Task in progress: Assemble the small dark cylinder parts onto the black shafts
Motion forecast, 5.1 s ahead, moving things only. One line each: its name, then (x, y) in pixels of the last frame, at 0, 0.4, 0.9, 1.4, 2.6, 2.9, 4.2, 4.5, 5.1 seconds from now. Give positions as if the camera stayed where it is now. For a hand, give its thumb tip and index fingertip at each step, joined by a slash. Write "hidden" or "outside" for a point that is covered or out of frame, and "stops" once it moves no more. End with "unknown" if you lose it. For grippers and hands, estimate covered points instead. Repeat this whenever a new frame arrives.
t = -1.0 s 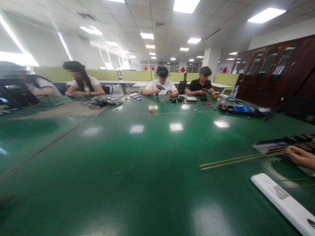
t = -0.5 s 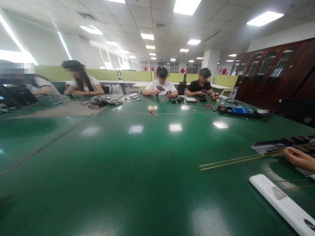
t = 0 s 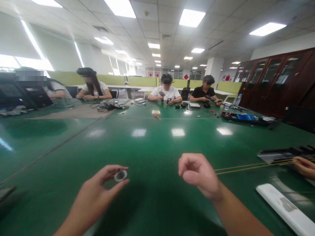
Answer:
small dark cylinder sleeve: hidden (163, 183) (165, 186) (168, 188) (166, 188) (167, 188) (168, 186) stops
right hand: (184, 182)/(183, 182) (167, 199)/(165, 166) (169, 195)/(165, 180) (169, 193)/(168, 189) (169, 193)/(170, 190) (168, 193)/(170, 190) (169, 192)/(170, 189) (169, 190)/(171, 188) (170, 189)/(171, 188)

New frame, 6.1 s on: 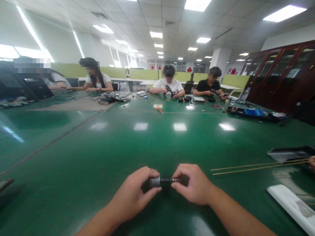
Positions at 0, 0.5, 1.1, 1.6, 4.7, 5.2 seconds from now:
black shaft with silver cylindrical base: (157, 182) (157, 181) (156, 180) (153, 175) hidden hidden
left hand: (157, 188)/(158, 180) (156, 187)/(157, 179) (155, 186)/(157, 179) (154, 180)/(152, 173) unknown
right hand: (174, 186)/(175, 184) (174, 185)/(176, 183) (175, 184)/(176, 182) (176, 182)/(178, 180) (168, 217)/(162, 200) (168, 216)/(163, 200)

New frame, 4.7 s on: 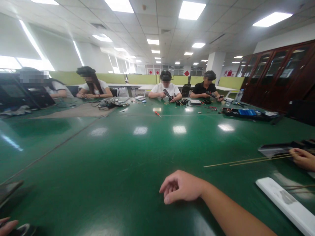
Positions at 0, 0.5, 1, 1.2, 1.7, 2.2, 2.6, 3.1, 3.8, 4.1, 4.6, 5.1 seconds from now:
black shaft with silver cylindrical base: hidden hidden hidden (150, 173) (155, 184) (157, 188) stops
small dark cylinder sleeve: hidden hidden hidden (155, 170) (162, 183) (164, 187) stops
right hand: (164, 208)/(160, 196) (165, 208)/(160, 196) (165, 206)/(161, 194) (168, 190)/(164, 183) (167, 180)/(164, 174) (165, 195)/(163, 189) (165, 193)/(164, 189) stops

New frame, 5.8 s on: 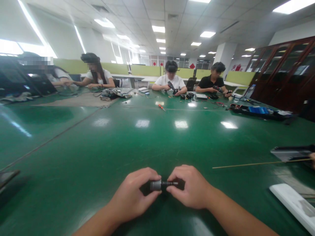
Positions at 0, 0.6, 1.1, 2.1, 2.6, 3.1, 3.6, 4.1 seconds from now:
black shaft with silver cylindrical base: (158, 186) (158, 184) (157, 184) (156, 183) (155, 182) (155, 181) stops
small dark cylinder sleeve: (169, 184) (170, 183) (170, 182) (172, 181) (173, 180) stops
left hand: (157, 189)/(160, 183) (156, 188)/(160, 182) (156, 188)/(159, 181) (155, 187)/(158, 181) (154, 185)/(157, 180) (153, 185)/(156, 179) stops

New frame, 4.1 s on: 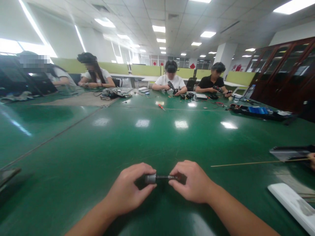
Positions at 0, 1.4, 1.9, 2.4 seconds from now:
black shaft with silver cylindrical base: (153, 178) hidden hidden outside
small dark cylinder sleeve: (173, 178) (172, 179) (170, 183) (164, 210)
right hand: (172, 183)/(173, 181) (169, 185)/(170, 181) (167, 191)/(168, 186) (169, 227)/(160, 211)

